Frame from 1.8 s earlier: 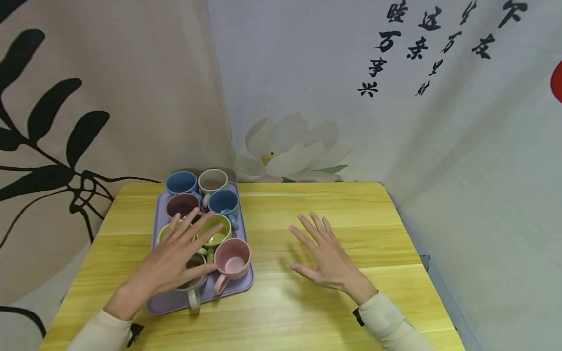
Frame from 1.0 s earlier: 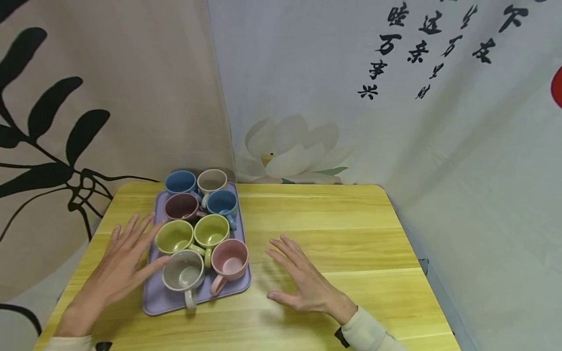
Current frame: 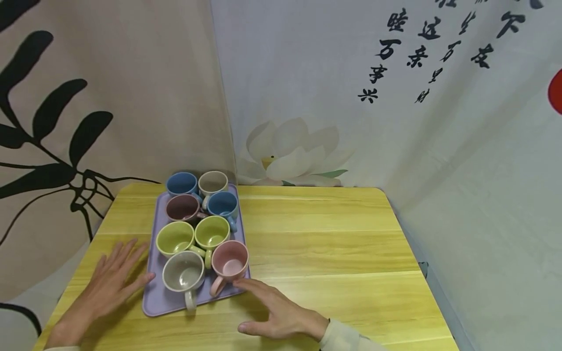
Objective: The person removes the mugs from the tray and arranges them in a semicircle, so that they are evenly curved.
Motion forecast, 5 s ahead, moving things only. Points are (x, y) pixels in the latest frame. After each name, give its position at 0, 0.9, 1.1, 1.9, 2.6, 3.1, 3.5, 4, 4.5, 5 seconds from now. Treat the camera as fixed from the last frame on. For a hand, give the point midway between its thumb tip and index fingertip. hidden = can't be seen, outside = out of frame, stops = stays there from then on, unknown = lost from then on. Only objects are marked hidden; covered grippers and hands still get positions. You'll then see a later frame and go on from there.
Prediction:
pink mug: (230, 262) (230, 262) (230, 262) (230, 262) (231, 263) (234, 266) (235, 266) (252, 252) (275, 235) (309, 225)
right hand: (232, 303) (216, 302) (213, 302) (210, 302) (220, 300) (236, 293) (243, 290) (258, 276) (277, 260) (303, 245)

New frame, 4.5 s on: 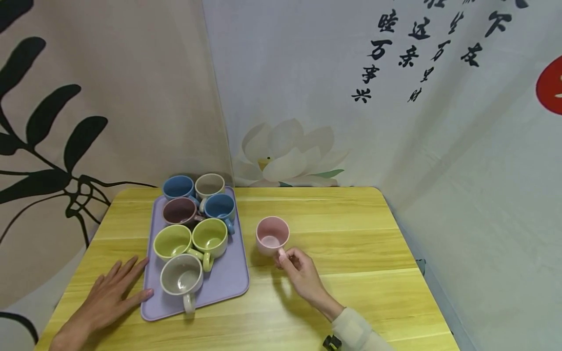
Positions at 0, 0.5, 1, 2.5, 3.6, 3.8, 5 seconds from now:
pink mug: (272, 236) (306, 225) (337, 224) (405, 243) (408, 247) stops
right hand: (275, 261) (301, 245) (329, 242) (389, 254) (391, 258) (393, 258) (372, 234)

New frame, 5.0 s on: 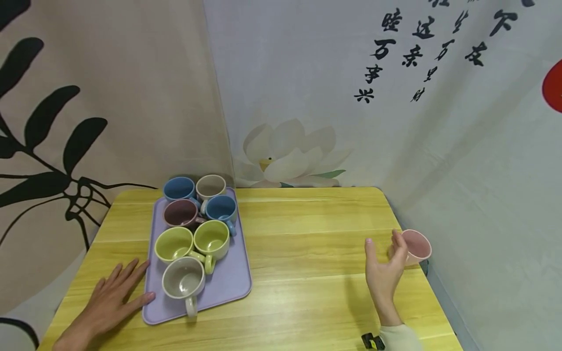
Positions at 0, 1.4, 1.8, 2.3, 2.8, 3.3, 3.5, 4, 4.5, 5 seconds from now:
yellow-green mug: (212, 240) (212, 240) (212, 240) (212, 240) (212, 240) (211, 240) (212, 241) (216, 243) (216, 244) (221, 246)
right hand: (376, 236) (239, 264) (221, 271) (205, 271) (201, 271) (205, 269) (209, 267) (222, 259) (223, 258) (230, 260)

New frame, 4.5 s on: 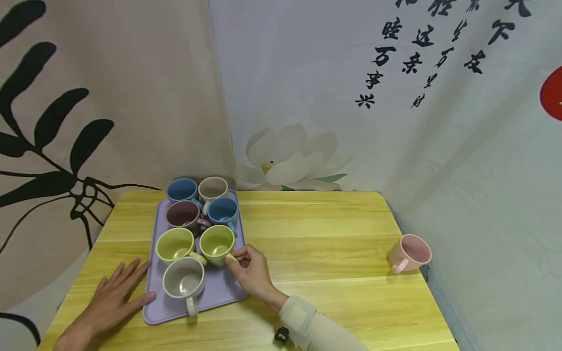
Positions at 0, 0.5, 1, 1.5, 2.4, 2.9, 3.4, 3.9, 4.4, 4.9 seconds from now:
yellow-green mug: (217, 245) (222, 248) (244, 249) (286, 231) (353, 216) (377, 218) (384, 220) (386, 224) stops
right hand: (224, 259) (231, 261) (253, 263) (291, 248) (348, 229) (369, 229) (373, 231) (376, 235) stops

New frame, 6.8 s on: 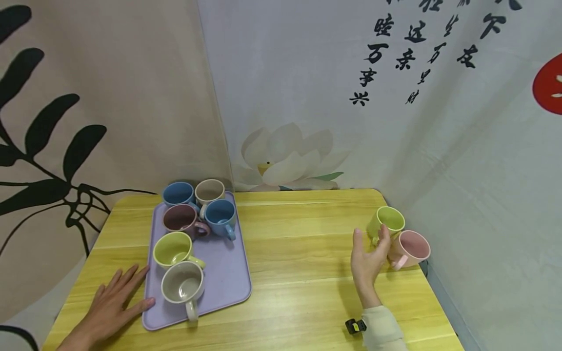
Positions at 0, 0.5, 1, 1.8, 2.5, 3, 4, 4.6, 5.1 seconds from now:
blue mug: (220, 217) (220, 217) (220, 217) (220, 217) (220, 217) (221, 217) (221, 220) (223, 221) (232, 217)
right hand: (364, 227) (316, 220) (278, 227) (240, 234) (224, 234) (221, 233) (226, 229) (228, 233) (238, 230)

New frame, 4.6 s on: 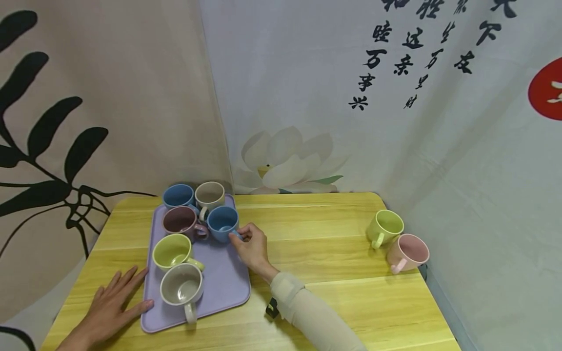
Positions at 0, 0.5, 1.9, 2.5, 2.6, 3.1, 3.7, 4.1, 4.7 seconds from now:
blue mug: (223, 223) (231, 219) (311, 208) (338, 204) (343, 204) (355, 204) (361, 206) stops
right hand: (228, 235) (237, 232) (310, 221) (335, 217) (338, 217) (349, 216) (352, 216) stops

